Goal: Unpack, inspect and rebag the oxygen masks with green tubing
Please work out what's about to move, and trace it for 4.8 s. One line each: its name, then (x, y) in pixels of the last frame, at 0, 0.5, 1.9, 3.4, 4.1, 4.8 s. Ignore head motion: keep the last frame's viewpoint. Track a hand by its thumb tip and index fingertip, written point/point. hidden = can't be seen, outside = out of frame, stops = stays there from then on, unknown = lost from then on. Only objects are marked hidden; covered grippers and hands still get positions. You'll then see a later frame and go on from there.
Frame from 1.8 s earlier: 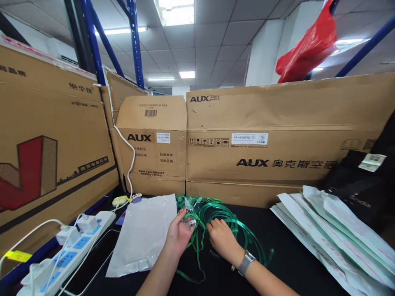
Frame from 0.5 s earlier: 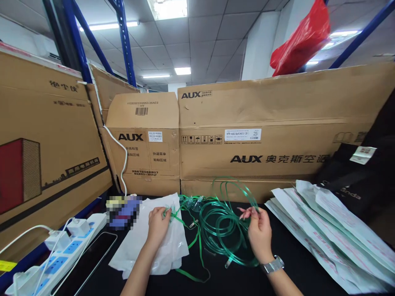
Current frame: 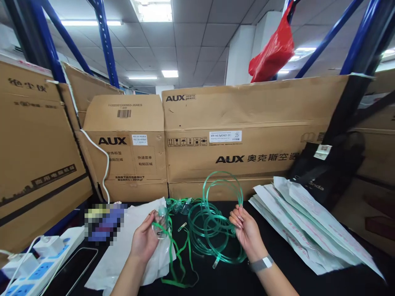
clear oxygen mask with green strap: (160, 225) (162, 227) (193, 253) (196, 245) stops
coil of green tubing: (223, 204) (212, 224) (206, 221) stops
left hand: (155, 215)/(156, 213) (161, 215)/(162, 211) (192, 232)/(198, 237) (207, 248)/(205, 242) stops
right hand: (236, 205)/(238, 210) (229, 212)/(228, 211) (216, 216)/(215, 219) (211, 220)/(210, 225) (210, 221)/(209, 230) (209, 221)/(209, 230)

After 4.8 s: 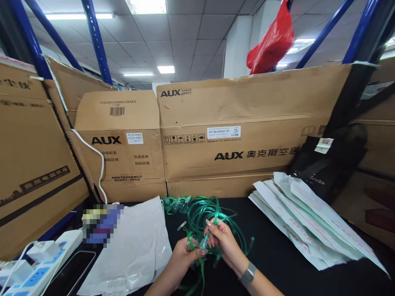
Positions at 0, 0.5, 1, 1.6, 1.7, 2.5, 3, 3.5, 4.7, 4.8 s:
clear oxygen mask with green strap: (197, 245) (197, 249) (190, 241) (194, 247) (195, 251) (211, 275) (212, 252) (238, 245) (210, 252) (218, 251)
coil of green tubing: (206, 219) (206, 221) (207, 214) (207, 217) (207, 219) (197, 221) (206, 212) (226, 202) (188, 223) (192, 223)
left hand: (208, 249)/(207, 243) (193, 234)/(199, 236) (185, 227)/(192, 228) (192, 233)/(198, 230) (196, 237)/(201, 232) (194, 236)/(197, 240) (215, 271)/(203, 237) (188, 229)/(187, 234) (171, 217)/(169, 233) (177, 222)/(176, 225)
right hand: (208, 220)/(209, 229) (212, 217)/(209, 225) (202, 250)/(199, 227) (210, 221)/(206, 222) (218, 213)/(212, 217) (205, 225)/(202, 229) (219, 211)/(215, 217) (238, 202)/(242, 215) (207, 224)/(205, 238) (214, 215)/(212, 231)

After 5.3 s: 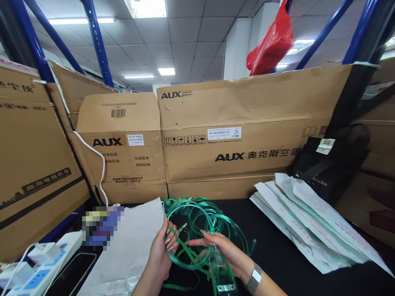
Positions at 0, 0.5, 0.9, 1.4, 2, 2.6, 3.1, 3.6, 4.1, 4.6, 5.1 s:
clear oxygen mask with green strap: (220, 273) (218, 273) (222, 260) (246, 234) (238, 241) (217, 262) (211, 272) (216, 275) (217, 278) (217, 280) (210, 238)
coil of green tubing: (190, 235) (186, 257) (191, 249) (219, 208) (214, 218) (195, 224) (186, 239) (187, 241) (186, 247) (188, 246) (186, 237)
white pouch with clear front: (127, 247) (130, 247) (133, 245) (146, 239) (147, 236) (144, 244) (148, 234) (158, 234) (162, 241) (158, 238) (151, 238)
left hand: (170, 216)/(171, 231) (164, 216)/(158, 213) (154, 235)/(153, 223) (150, 227)/(158, 223) (175, 227)/(176, 233) (170, 218)/(171, 224) (175, 225)/(178, 225) (191, 240)/(198, 224) (198, 249)/(206, 237) (196, 247)/(203, 236) (182, 232)/(185, 222)
right hand: (203, 230)/(198, 242) (199, 249)/(205, 247) (207, 222)/(209, 226) (234, 206)/(236, 213) (227, 210)/(228, 214) (213, 221)/(213, 223) (201, 232)/(198, 223) (198, 238)/(192, 229) (199, 248)/(194, 243) (199, 247)/(194, 235) (213, 226)/(203, 215)

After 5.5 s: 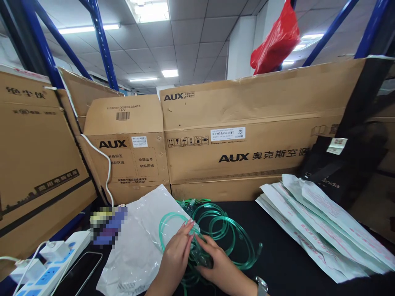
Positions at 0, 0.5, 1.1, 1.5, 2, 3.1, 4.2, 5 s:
clear oxygen mask with green strap: (201, 253) (204, 250) (205, 246) (196, 250) (202, 241) (202, 237) (189, 237) (193, 238)
coil of green tubing: (180, 240) (183, 247) (182, 241) (180, 243) (182, 242) (175, 233) (171, 240) (167, 249)
white pouch with clear front: (148, 237) (148, 244) (149, 242) (148, 244) (149, 242) (155, 236) (155, 248) (162, 252)
left hand: (190, 240)/(196, 225) (194, 244)/(201, 233) (182, 230)/(183, 233) (181, 230)/(183, 233) (191, 239)/(194, 227) (196, 245)/(199, 232) (177, 229)/(177, 235) (197, 245)/(201, 234)
right hand: (201, 269)/(192, 235) (210, 264)/(194, 242) (201, 254)/(218, 216) (198, 263)/(191, 235) (202, 238)/(199, 225) (206, 235)/(200, 224) (207, 232)/(205, 222) (205, 244)/(205, 241)

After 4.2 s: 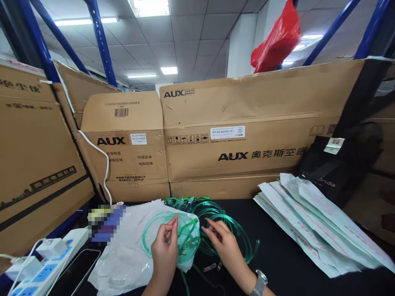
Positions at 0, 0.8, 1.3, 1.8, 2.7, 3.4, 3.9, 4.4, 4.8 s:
clear oxygen mask with green strap: (188, 234) (192, 235) (187, 238) (191, 238) (204, 230) (207, 229) (202, 216) (204, 224) (202, 218)
coil of green tubing: (170, 237) (166, 246) (171, 246) (168, 240) (186, 232) (187, 232) (184, 220) (186, 227) (185, 223)
white pouch with clear front: (154, 245) (161, 248) (163, 244) (169, 239) (191, 234) (192, 233) (187, 224) (191, 230) (188, 227)
left hand: (176, 226)/(176, 232) (196, 242)/(200, 231) (205, 254)/(210, 243) (215, 272)/(221, 262) (163, 215)/(167, 206) (166, 214)/(170, 212) (162, 213)/(163, 206) (169, 215)/(171, 210) (173, 220)/(171, 212)
right hand: (206, 229)/(204, 220) (204, 241)/(204, 238) (197, 242)/(193, 251) (197, 238)/(194, 240) (208, 227)/(207, 230) (209, 226)/(207, 224) (219, 215)/(216, 217) (212, 226)/(211, 234) (221, 215)/(217, 214)

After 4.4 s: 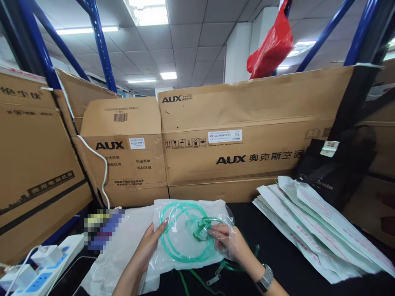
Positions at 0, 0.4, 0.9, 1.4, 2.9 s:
clear oxygen mask with green strap: (202, 229) (201, 223) (213, 213) (198, 238) (203, 258)
coil of green tubing: (185, 233) (183, 228) (194, 221) (195, 265) (190, 269)
white pouch with clear front: (189, 235) (186, 232) (200, 224) (195, 254) (195, 257)
left hand: (167, 220)/(169, 215) (171, 225)/(169, 217) (170, 229)/(171, 215) (176, 226)/(181, 228) (187, 235)/(190, 244)
right hand: (210, 231)/(209, 240) (219, 220)/(216, 218) (225, 226)/(214, 210) (209, 232)/(203, 224) (204, 243)/(204, 249)

